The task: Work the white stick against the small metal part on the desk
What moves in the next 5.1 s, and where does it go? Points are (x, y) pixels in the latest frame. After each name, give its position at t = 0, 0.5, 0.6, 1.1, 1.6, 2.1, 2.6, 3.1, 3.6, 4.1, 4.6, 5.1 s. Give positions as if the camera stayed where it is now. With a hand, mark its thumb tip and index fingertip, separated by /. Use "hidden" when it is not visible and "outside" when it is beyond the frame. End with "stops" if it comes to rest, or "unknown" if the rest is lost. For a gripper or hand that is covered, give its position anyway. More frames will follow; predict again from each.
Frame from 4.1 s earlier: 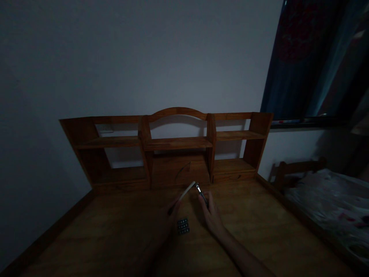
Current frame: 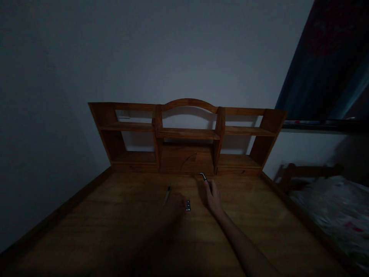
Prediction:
angled metal tool with dark handle: (206, 181) (206, 180) (206, 181) (206, 180) (208, 181) (199, 184) (196, 189) (197, 190) stops
left hand: (184, 211)/(186, 208) (185, 210)/(186, 209) (184, 211)/(186, 209) (187, 212)/(185, 208) (193, 191)/(192, 186) (192, 188)/(193, 188) (190, 187)/(191, 187) (190, 186)/(192, 187) (189, 187)/(191, 186) stops
right hand: (207, 183)/(205, 184) (207, 183)/(205, 184) (207, 183)/(205, 184) (207, 182)/(205, 184) (207, 183)/(207, 183) (201, 184)/(199, 191) (196, 190)/(196, 197) (195, 190)/(197, 198) (196, 189)/(198, 198) (195, 190)/(197, 200) stops

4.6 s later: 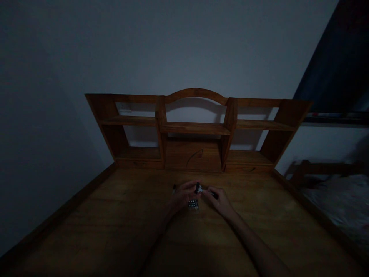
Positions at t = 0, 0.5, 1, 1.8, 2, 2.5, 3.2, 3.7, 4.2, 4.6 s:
angled metal tool with dark handle: (206, 192) (206, 192) (206, 191) (204, 191) (204, 192) (204, 192) (206, 192) (202, 190) (203, 184) (203, 182)
left hand: (196, 188)/(198, 182) (197, 189)/(199, 183) (197, 189)/(199, 183) (197, 189)/(198, 183) (196, 188)/(198, 182) (197, 189)/(198, 183) (198, 188)/(200, 184) (193, 183)/(194, 181) (187, 183)/(189, 180) (185, 184)/(189, 179)
right hand: (204, 192)/(207, 199) (203, 192)/(207, 199) (203, 192)/(207, 200) (202, 191)/(205, 200) (202, 191)/(204, 199) (202, 192)/(203, 199) (201, 194)/(203, 198) (201, 193)/(203, 193) (206, 188)/(204, 188) (209, 190)/(204, 185)

